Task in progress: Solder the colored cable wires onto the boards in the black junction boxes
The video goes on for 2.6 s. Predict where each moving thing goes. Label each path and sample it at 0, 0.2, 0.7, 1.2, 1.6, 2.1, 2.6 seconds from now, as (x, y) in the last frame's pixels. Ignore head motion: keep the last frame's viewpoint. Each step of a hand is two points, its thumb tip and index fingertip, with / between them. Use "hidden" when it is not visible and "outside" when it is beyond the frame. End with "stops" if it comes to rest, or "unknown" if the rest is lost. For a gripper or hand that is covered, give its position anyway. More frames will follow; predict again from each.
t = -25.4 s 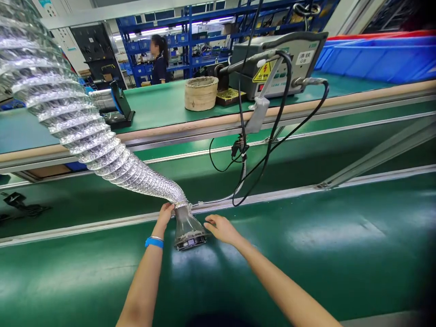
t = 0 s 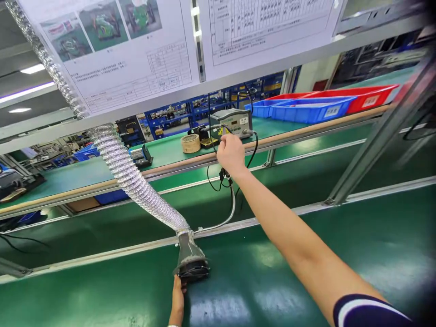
soldering iron with black cord: (217, 133) (212, 132) (219, 125) (217, 127) (218, 127) (215, 126) (210, 125)
right hand: (219, 142)/(216, 140) (206, 142)/(206, 141) (233, 124)/(228, 120) (229, 131)/(228, 113) (222, 128)/(220, 125) (216, 127)/(209, 123) (213, 132)/(208, 121)

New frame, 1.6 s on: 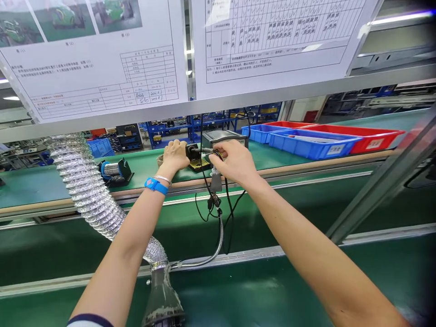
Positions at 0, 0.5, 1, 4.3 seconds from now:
soldering iron with black cord: (209, 152) (206, 150) (199, 151) (176, 154)
left hand: (184, 158)/(185, 147) (196, 153)/(193, 148) (189, 157)/(188, 155) outside
right hand: (214, 154)/(212, 149) (207, 153)/(200, 145) (200, 161)/(196, 147) unknown

